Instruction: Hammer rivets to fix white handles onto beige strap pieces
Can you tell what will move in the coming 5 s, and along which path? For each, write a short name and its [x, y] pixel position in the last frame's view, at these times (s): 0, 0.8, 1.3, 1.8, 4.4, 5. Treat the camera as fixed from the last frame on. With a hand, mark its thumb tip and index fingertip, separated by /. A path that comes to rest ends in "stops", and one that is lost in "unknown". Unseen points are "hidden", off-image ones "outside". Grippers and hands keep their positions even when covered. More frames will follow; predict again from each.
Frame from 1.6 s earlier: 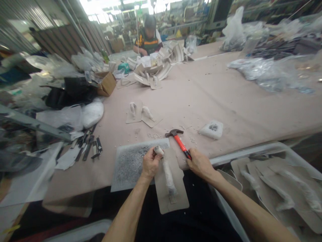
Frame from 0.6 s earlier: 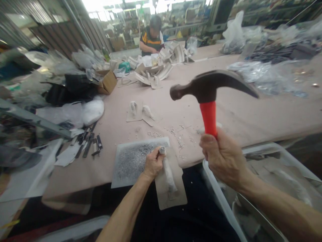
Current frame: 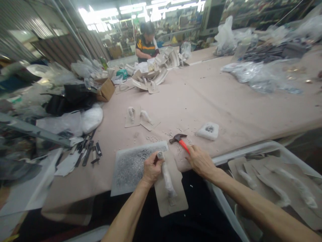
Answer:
white-wrapped metal punch: [161, 156] [151, 148] [160, 154] [161, 154] [154, 155] [154, 154]
beige strap piece with white handle: [147, 119] [147, 119] [147, 119] [147, 119] [142, 116] [154, 146]
left hand: [163, 159]/[163, 154] [156, 148]/[155, 147] [163, 157]/[163, 154] [164, 159]/[166, 156] [155, 158]/[154, 153] unknown
right hand: [186, 156]/[185, 151] [165, 175]/[164, 168] [186, 158]/[189, 155] [185, 153]/[185, 154] [139, 116]/[140, 110] unknown

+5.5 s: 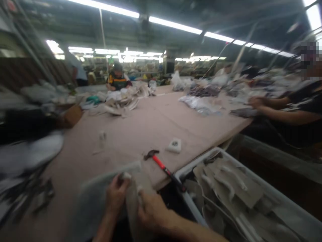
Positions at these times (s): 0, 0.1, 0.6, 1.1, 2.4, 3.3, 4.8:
red-handled claw hammer: [161, 166] [161, 166] [162, 168] [161, 169] [158, 166] [156, 167] [151, 153]
white-wrapped metal punch: [125, 175] [125, 175] [128, 176] [130, 176] [132, 179] [122, 171] [132, 178]
right hand: [139, 205]/[139, 193] [137, 210]/[137, 196] [157, 177]/[158, 170] [158, 174]/[159, 173] [158, 173]/[158, 170] [139, 203]/[140, 187] [155, 160]/[160, 164]

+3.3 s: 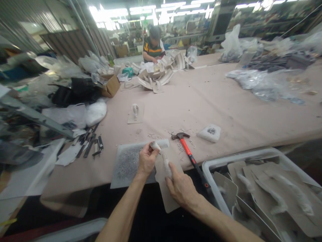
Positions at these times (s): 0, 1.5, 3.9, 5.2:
red-handled claw hammer: [188, 152] [192, 138] [182, 145] [186, 148]
white-wrapped metal punch: [155, 146] [163, 155] hidden [159, 152]
beige strap piece with white handle: [135, 113] [135, 113] [139, 115] [169, 185]
left hand: [160, 148]/[157, 144] [164, 157]/[166, 156] unknown
right hand: [168, 178]/[169, 164] [197, 147]/[202, 154] [138, 111]/[138, 106] [187, 159]/[189, 156]

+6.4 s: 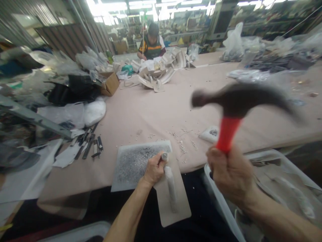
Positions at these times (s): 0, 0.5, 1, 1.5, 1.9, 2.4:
white-wrapped metal punch: [165, 157] [164, 158] [149, 147] [161, 148] [161, 150] [163, 152]
beige strap piece with white handle: [172, 189] [172, 189] [168, 190] [171, 181] stops
left hand: [165, 161]/[168, 157] [165, 161]/[167, 157] [154, 146]/[151, 146] [165, 152]/[164, 148] [165, 153]/[165, 150] [165, 155]/[167, 153]

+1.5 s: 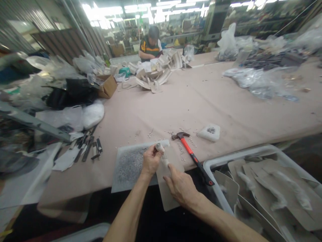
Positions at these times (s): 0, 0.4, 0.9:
red-handled claw hammer: [189, 151] [188, 148] [187, 144]
right hand: [166, 177]/[167, 167] [187, 155]/[190, 152] [186, 149]/[188, 153]

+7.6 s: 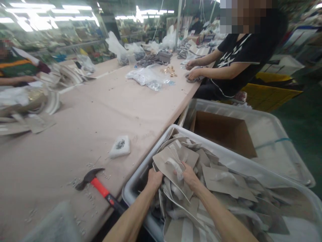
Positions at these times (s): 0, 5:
bunch of beige strap pieces: [174, 173] outside
left hand: [165, 169]/[164, 167] outside
right hand: [173, 171]/[173, 161] outside

